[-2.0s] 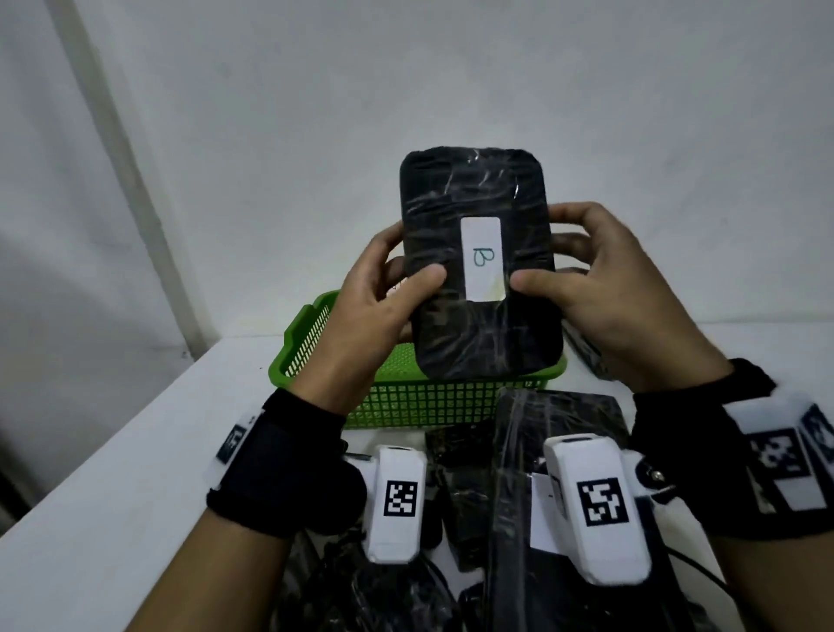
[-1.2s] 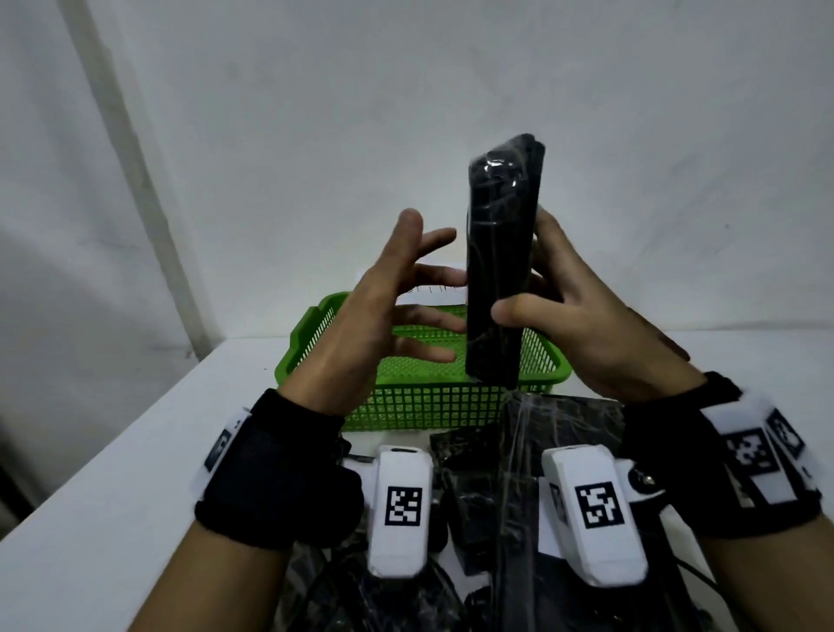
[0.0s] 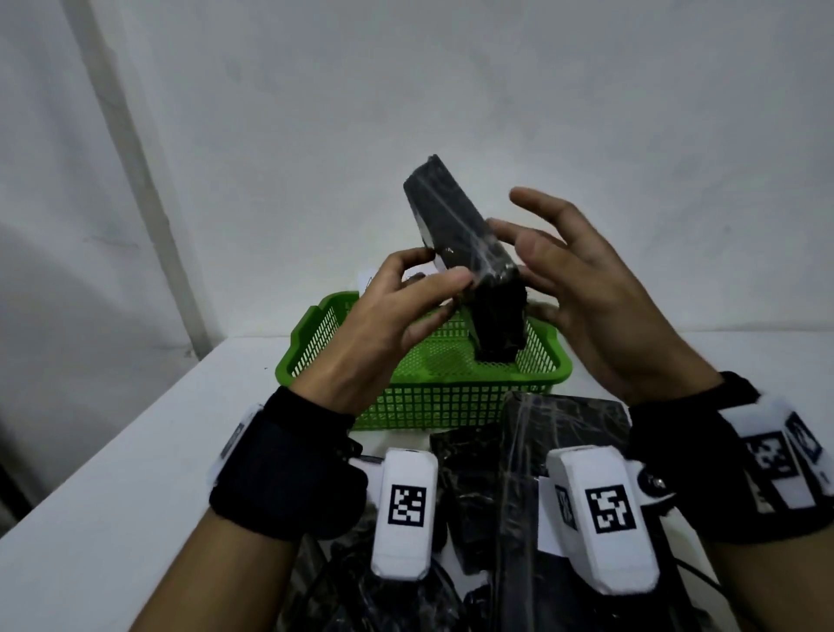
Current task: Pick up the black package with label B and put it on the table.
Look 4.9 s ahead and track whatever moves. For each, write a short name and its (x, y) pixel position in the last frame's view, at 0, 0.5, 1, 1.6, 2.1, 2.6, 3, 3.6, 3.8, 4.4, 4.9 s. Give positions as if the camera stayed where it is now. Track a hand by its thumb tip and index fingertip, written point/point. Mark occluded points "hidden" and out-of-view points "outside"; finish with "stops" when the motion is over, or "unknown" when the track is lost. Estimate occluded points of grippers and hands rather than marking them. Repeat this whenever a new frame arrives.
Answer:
flat rounded black package with small B label: (467, 248) (515, 250) (517, 263) (496, 254) (448, 277) (509, 278) (491, 270) (481, 260) (455, 242) (655, 210) (725, 320)
left hand: (464, 276)/(452, 259) (508, 308)/(484, 235) (493, 337)/(467, 238) (440, 309)/(461, 225) (425, 233)/(439, 251) (488, 350)/(478, 251) (471, 376)/(444, 211) (466, 337)/(429, 195) (450, 296)/(441, 224) (583, 213)/(586, 220) (692, 329)/(679, 331)
right hand: (517, 248)/(501, 198) (512, 277)/(530, 210) (515, 230)/(501, 201) (501, 272)/(527, 168) (480, 283)/(469, 217) (510, 301)/(490, 232) (588, 196)/(501, 175) (498, 268)/(509, 164) (526, 232)/(501, 172) (650, 239)/(674, 186) (732, 325)/(746, 305)

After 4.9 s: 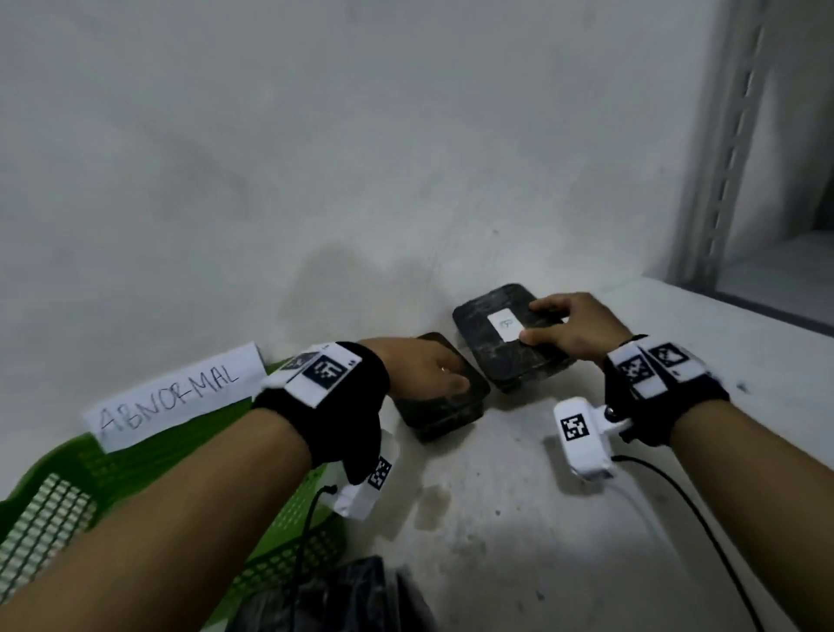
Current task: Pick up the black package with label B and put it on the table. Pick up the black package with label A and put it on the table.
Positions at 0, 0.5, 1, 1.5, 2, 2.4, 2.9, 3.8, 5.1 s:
flat rounded black package with small B label: (511, 335) (503, 362) (498, 400) stops
large black package with label A: (326, 602) (326, 602) (326, 602) outside (321, 477) (175, 367) (196, 381) (191, 405) (204, 382)
left hand: (467, 381)/(465, 373) (477, 376)/(480, 380) (364, 367)/(377, 373) outside/(262, 619) outside outside outside outside outside
right hand: (516, 341)/(526, 311) (508, 360)/(519, 339) (384, 407)/(392, 396) outside/(365, 603) (194, 488)/(258, 478) (87, 481)/(199, 407) (84, 522)/(130, 438) outside/(129, 439) (47, 559)/(142, 378)

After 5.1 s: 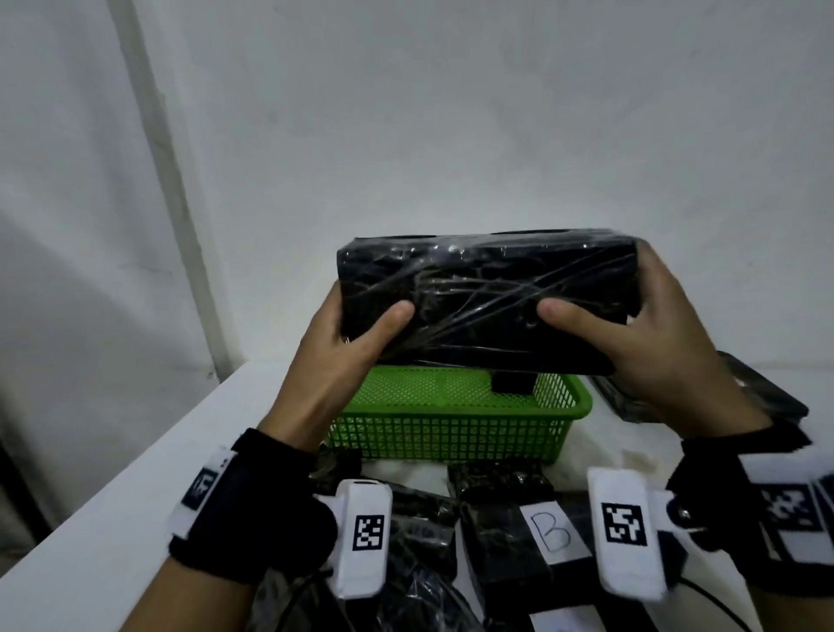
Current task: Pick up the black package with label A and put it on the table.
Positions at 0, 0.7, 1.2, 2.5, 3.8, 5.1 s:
large black package with label A: (487, 300) (489, 304) (480, 335) (461, 317) (511, 282) (447, 304)
left hand: (397, 295)/(392, 271) (376, 284)/(363, 285) (402, 322)/(377, 296) (387, 261)/(439, 294) (435, 334)/(457, 289) (376, 256)/(414, 243)
right hand: (546, 305)/(574, 245) (560, 295)/(589, 271) (548, 313)/(561, 267) (452, 346)/(471, 269) (523, 286)/(514, 238) (475, 402)/(497, 242)

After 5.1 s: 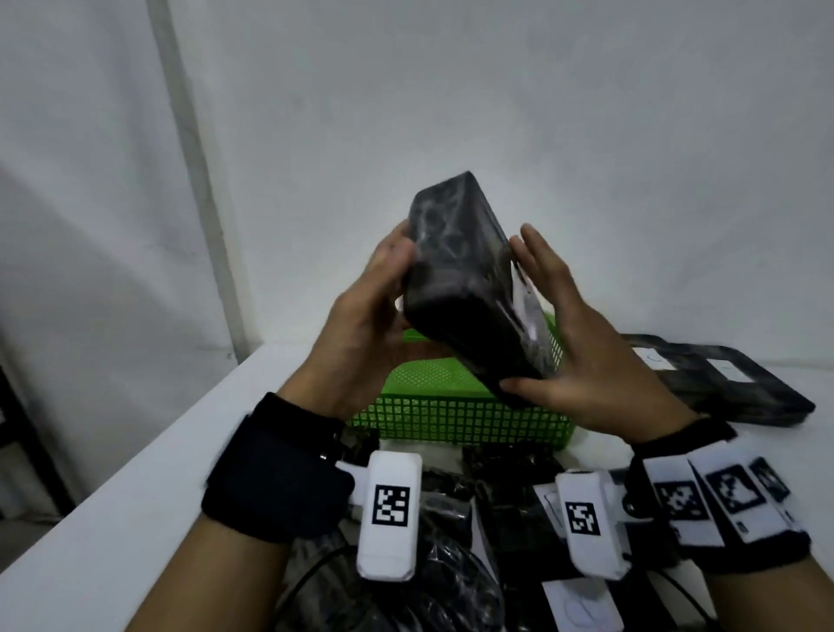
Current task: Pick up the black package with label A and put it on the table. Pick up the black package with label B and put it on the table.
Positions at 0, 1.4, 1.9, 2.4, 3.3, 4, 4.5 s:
large black package with label A: (476, 289) (766, 439) (772, 438) (767, 420) stops
black box package with large B label: (541, 515) (541, 515) (541, 515) (550, 519) (478, 315) (479, 315) (488, 319)
left hand: (413, 240)/(444, 230) (729, 442)/(713, 439) (729, 416)/(710, 427) (595, 416)/(582, 433) (442, 317)/(410, 253) (444, 298)/(419, 277) (463, 306)/(425, 297)
right hand: (496, 383)/(525, 232) (761, 474)/(686, 382) (763, 485)/(700, 383) (636, 547)/(569, 446) (511, 310)/(553, 228) (498, 316)/(541, 259) (528, 290)/(545, 286)

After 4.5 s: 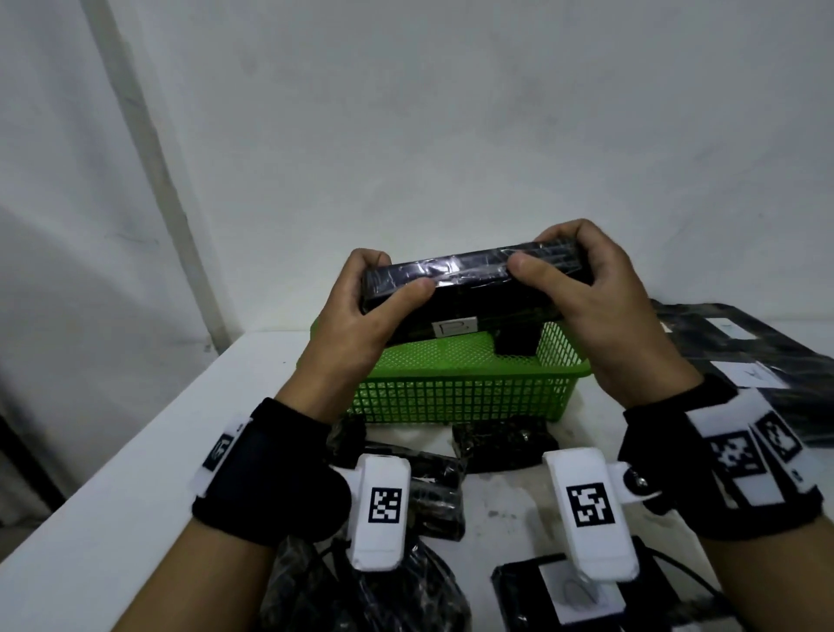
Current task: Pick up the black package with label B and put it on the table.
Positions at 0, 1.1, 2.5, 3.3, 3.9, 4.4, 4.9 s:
black box package with large B label: (472, 292) (489, 274) (494, 289) (490, 281) (474, 289) (535, 284) (522, 269)
left hand: (439, 279)/(397, 272) (443, 280)/(406, 247) (435, 266)/(419, 250) (463, 283)/(450, 233) (458, 265)/(471, 279) (516, 369)/(498, 291) (476, 352)/(477, 253)
right hand: (511, 257)/(530, 252) (527, 243)/(567, 215) (553, 255)/(567, 221) (527, 265)/(577, 172) (466, 345)/(476, 227) (495, 301)/(542, 221) (548, 227)/(527, 201)

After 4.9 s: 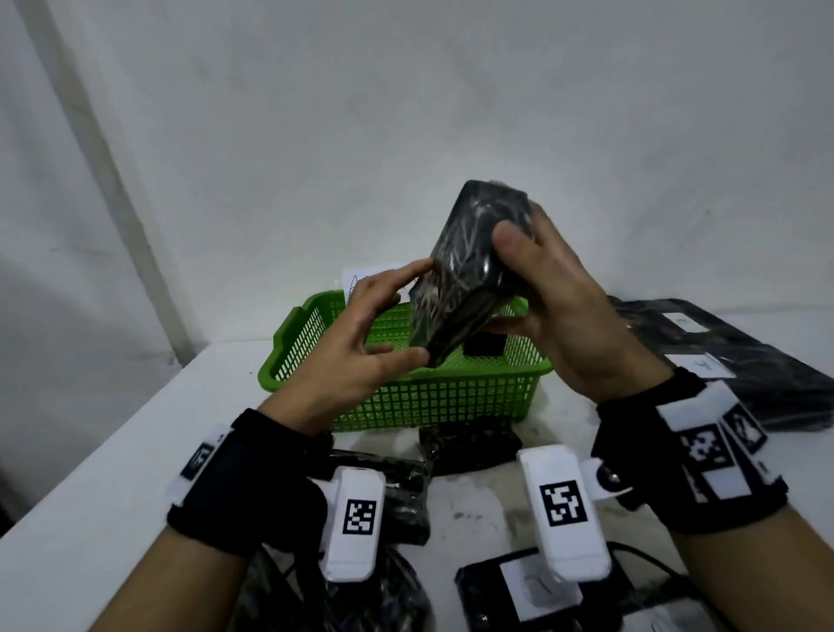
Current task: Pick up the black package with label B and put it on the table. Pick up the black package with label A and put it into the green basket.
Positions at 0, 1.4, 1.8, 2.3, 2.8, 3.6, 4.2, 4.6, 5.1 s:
black box package with large B label: (469, 271) (437, 286) (423, 278) (422, 268) (661, 361) (766, 462) (765, 453) hidden hidden
long black plastic-wrapped package: (263, 599) (263, 599) (263, 599) (263, 599) (263, 599) (263, 599) (263, 599) (263, 599) outside
small rounded black plastic-wrapped package: (375, 597) (375, 597) (375, 597) (375, 597) (375, 597) (375, 597) (375, 597) outside (265, 568)
left hand: (432, 355)/(429, 257) (442, 356)/(418, 233) (441, 347)/(408, 224) (411, 306)/(367, 199) (577, 399)/(557, 329) (615, 427)/(594, 409) (390, 309)/(403, 325) (226, 399)/(243, 405) (155, 600)/(172, 557)
right hand: (490, 229)/(475, 204) (477, 250)/(439, 237) (450, 306)/(434, 238) (464, 353)/(459, 240) (685, 411)/(638, 318) (669, 473)/(620, 400) (405, 494)/(403, 440) outside/(214, 571) (249, 560)/(238, 498)

